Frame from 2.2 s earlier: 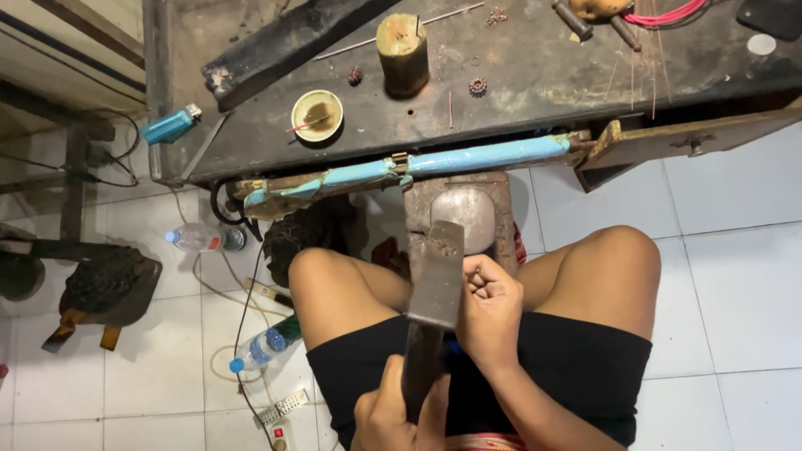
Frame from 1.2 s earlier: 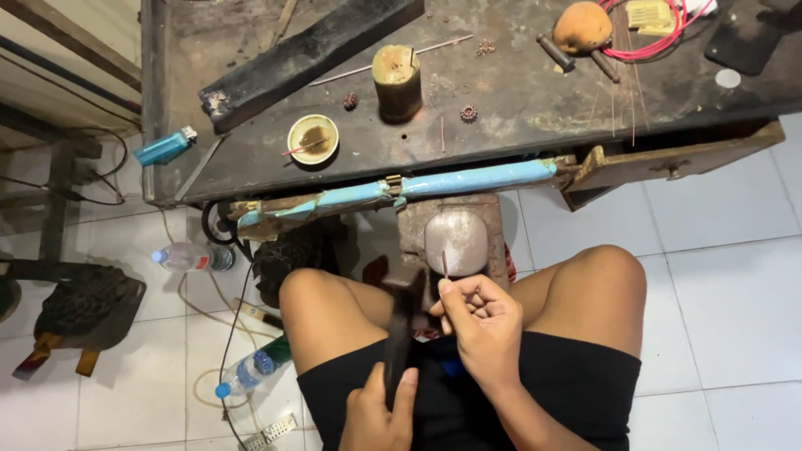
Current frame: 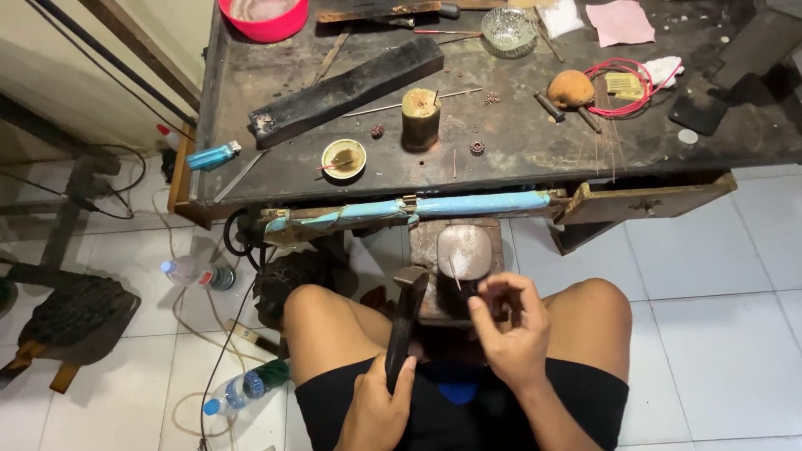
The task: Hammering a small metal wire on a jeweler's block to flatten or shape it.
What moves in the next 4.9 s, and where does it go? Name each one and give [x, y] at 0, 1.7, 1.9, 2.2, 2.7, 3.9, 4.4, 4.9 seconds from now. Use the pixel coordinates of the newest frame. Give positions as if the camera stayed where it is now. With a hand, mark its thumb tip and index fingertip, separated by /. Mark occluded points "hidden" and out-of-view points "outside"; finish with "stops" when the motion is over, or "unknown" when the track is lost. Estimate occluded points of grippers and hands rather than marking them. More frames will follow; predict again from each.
steel hammer with dark handle: [403, 326] [413, 348] [430, 332] [404, 389] [434, 326] [345, 402] [386, 403] [431, 327]
left hand: [410, 360]/[411, 370] [412, 396]/[416, 413] [441, 390]/[409, 375] [416, 431]/outside [441, 373]/[424, 388] [402, 428]/[369, 422] [387, 442]/[397, 436] [438, 389]/[421, 395]
right hand: [475, 297]/[481, 288] [456, 293]/[446, 308] [456, 295]/[457, 316] [452, 294]/[448, 311] [457, 292]/[451, 312] [457, 290]/[447, 303] [457, 289]/[447, 303] [461, 287]/[454, 307]

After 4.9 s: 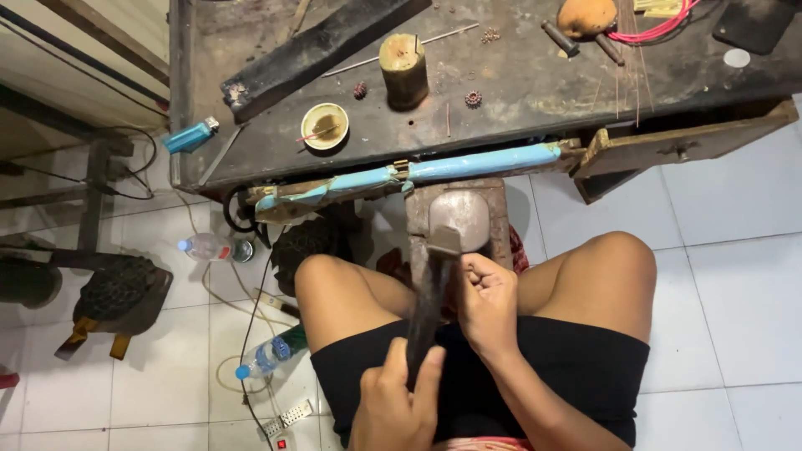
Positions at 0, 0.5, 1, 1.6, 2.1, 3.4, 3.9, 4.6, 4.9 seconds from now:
steel hammer with dark handle: [430, 301] [419, 319] [436, 335] [435, 328] [431, 301] [412, 316] [410, 315] [403, 310] [403, 310]
left hand: [437, 365]/[422, 369] [433, 372]/[426, 388] [443, 375]/[423, 390] [440, 373]/[425, 412] [438, 358]/[422, 379] [422, 375]/[410, 403] [415, 353]/[408, 376] [408, 348]/[398, 367] [409, 350]/[399, 361]
right hand: [452, 263]/[445, 285] [453, 267]/[438, 282] [453, 263]/[450, 288] [450, 274]/[450, 294] [451, 264]/[457, 297] [445, 263]/[442, 294] [448, 261]/[439, 279] stops

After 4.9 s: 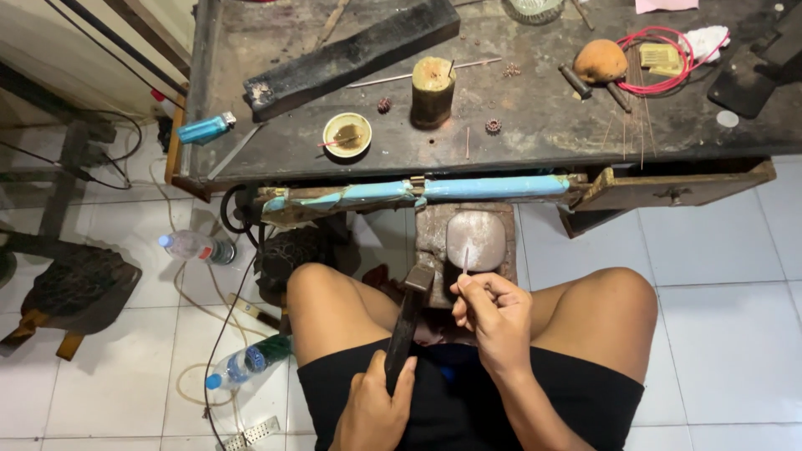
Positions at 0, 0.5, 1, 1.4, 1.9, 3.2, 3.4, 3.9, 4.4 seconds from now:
steel hammer with dark handle: [406, 323] [410, 323] [438, 314] [442, 317] [444, 320] [442, 353] [448, 321] [438, 356] [448, 318]
left hand: [411, 364]/[397, 376] [417, 372]/[408, 385] [444, 367]/[430, 377] [448, 377]/[438, 389] [449, 378]/[437, 393] [452, 395]/[437, 414] [455, 375]/[439, 394] [449, 400]/[436, 418] [452, 376]/[437, 397]
right hand: [464, 276]/[453, 293] [465, 278]/[454, 297] [468, 278]/[470, 310] [470, 273]/[462, 302] [470, 275]/[464, 302] [468, 280]/[467, 305] stops

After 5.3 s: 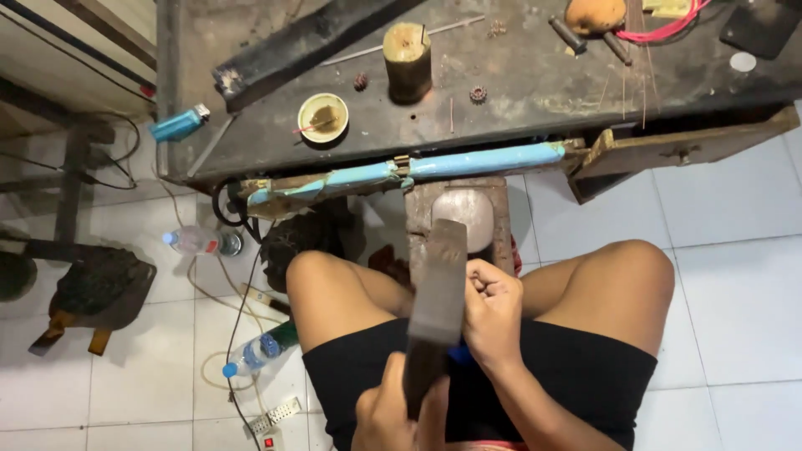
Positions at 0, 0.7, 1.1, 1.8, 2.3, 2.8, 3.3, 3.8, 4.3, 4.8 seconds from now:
steel hammer with dark handle: [434, 326] [431, 306] [431, 294] [422, 299] [433, 293] [429, 318] [433, 295] stops
left hand: [448, 376]/[424, 377] [434, 363]/[422, 387] [435, 353]/[422, 372] [430, 361]/[423, 382] [437, 356]/[424, 367] [434, 374]/[426, 393] [436, 371]/[426, 382] [436, 369]/[421, 391] [435, 363]/[420, 381] [434, 361]/[423, 378]

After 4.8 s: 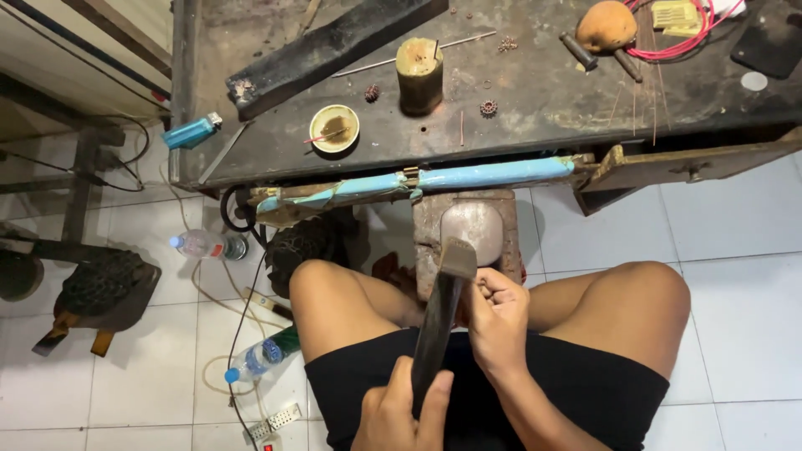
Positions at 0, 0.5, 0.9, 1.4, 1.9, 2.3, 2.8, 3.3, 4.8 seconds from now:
steel hammer with dark handle: [440, 316] [413, 317] [443, 311] [442, 322] [443, 323] [439, 310] [439, 334] [435, 313] [440, 307]
left hand: [443, 379]/[431, 395] [421, 388]/[415, 406] [443, 372]/[434, 387] [447, 389]/[439, 405] [445, 384]/[429, 411] [445, 373]/[434, 393] [449, 386]/[430, 398] [442, 373]/[428, 391] [445, 370]/[431, 381]
right hand: [463, 276]/[459, 301] [455, 275]/[455, 298] [459, 274]/[467, 310] [458, 278]/[467, 309] [461, 284]/[472, 310] [460, 272]/[469, 309] [459, 281]/[470, 313] stops

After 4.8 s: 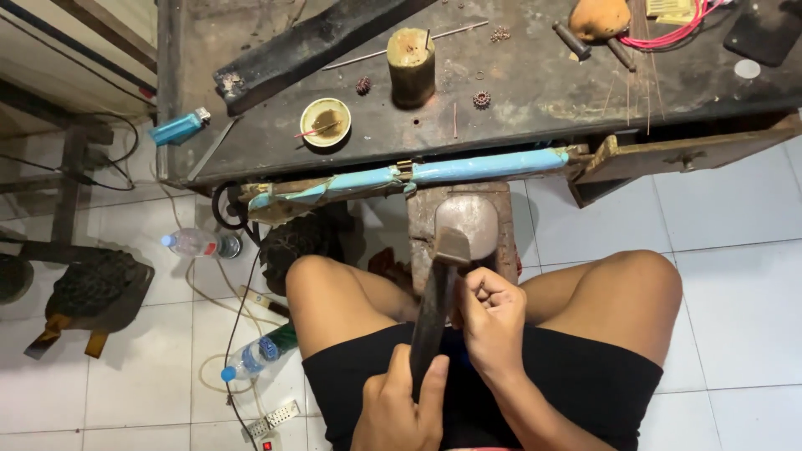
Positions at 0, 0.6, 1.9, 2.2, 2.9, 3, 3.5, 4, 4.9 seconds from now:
steel hammer with dark handle: [435, 302] [436, 303] hidden hidden [404, 313] [418, 310] [436, 314] [435, 306] [410, 319]
right hand: [455, 273]/[466, 313] [461, 271]/[465, 318] [462, 269]/[458, 287] [469, 269]/[460, 286] [454, 270]/[444, 287] [453, 271]/[446, 294] [456, 272]/[457, 303] [458, 266]/[465, 306] [462, 267]/[456, 287]

